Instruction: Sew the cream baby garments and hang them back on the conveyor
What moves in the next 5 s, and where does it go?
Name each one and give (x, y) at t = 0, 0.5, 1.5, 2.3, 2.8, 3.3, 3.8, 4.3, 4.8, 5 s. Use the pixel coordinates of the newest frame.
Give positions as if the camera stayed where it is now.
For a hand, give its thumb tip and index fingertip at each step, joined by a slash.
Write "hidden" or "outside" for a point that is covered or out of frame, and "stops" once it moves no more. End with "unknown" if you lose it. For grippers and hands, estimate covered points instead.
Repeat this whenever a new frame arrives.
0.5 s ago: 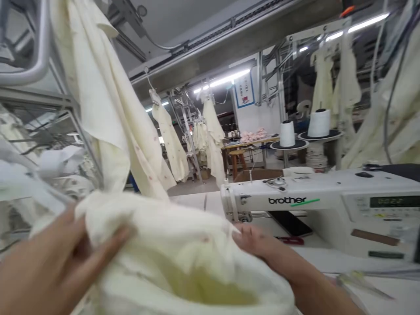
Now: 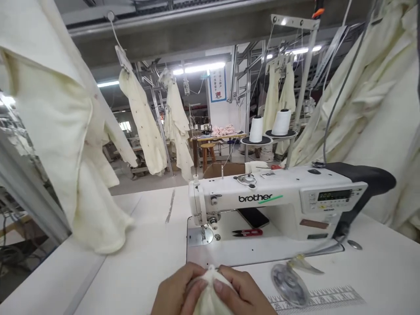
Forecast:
cream baby garment: (211, 296) outside (194, 297) (201, 284) (202, 299) (202, 294) (207, 277) (205, 275) (205, 282) (205, 282)
right hand: (212, 280)/(210, 294) (219, 279)/(208, 274) (200, 264)/(199, 275) (209, 240)/(211, 247) (210, 240)/(211, 245) (213, 235)/(213, 237) (212, 234)/(213, 238) (213, 233)/(211, 238) (216, 234)/(212, 236) (212, 229)/(210, 235)

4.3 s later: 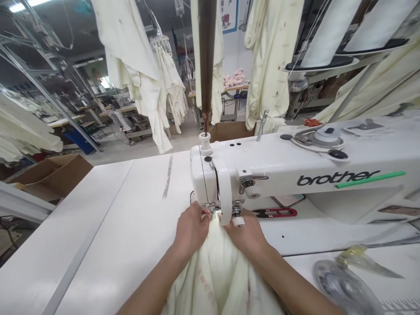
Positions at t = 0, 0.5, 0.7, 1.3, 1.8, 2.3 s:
cream baby garment: (218, 273) (218, 282) (218, 282) (215, 286) (218, 280) (217, 280)
left hand: (205, 214)/(207, 219) (203, 213)/(208, 214) (204, 213)/(208, 213) (203, 211)/(205, 209) (205, 211)/(205, 212) (207, 213)/(206, 216)
right hand: (226, 217)/(224, 223) (230, 217)/(225, 220) (226, 212)/(222, 218) (227, 211)/(223, 216) (227, 210)/(223, 206) (227, 211)/(224, 209)

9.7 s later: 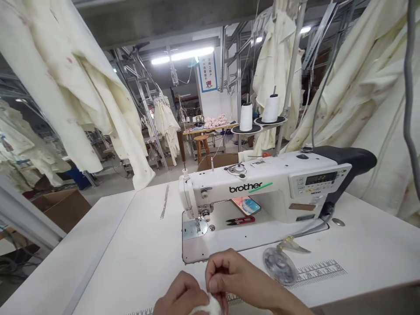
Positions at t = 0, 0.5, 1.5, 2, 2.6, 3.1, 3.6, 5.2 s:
cream baby garment: (209, 307) (198, 294) (207, 285) (205, 272) (205, 266) (204, 276) (205, 279) (207, 265)
right hand: (210, 296)/(211, 296) (193, 294)/(199, 284) (205, 226)/(206, 228) (207, 225)/(206, 228) (208, 223)/(205, 226) (209, 222)/(207, 225) (207, 221)/(207, 225) (210, 216)/(208, 219)

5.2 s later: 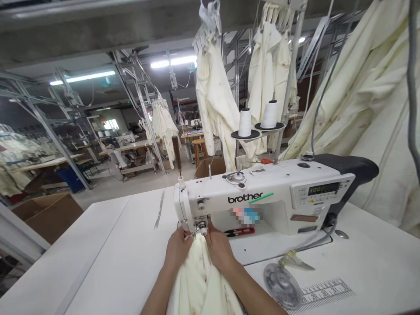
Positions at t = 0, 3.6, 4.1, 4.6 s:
cream baby garment: (202, 282) outside stops

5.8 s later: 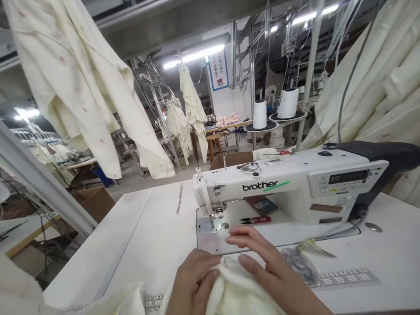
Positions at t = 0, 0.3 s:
cream baby garment: (233, 293) (231, 302)
left hand: (216, 268)/(221, 266) (219, 278)/(222, 275)
right hand: (237, 257)/(227, 253) (229, 281)/(222, 270)

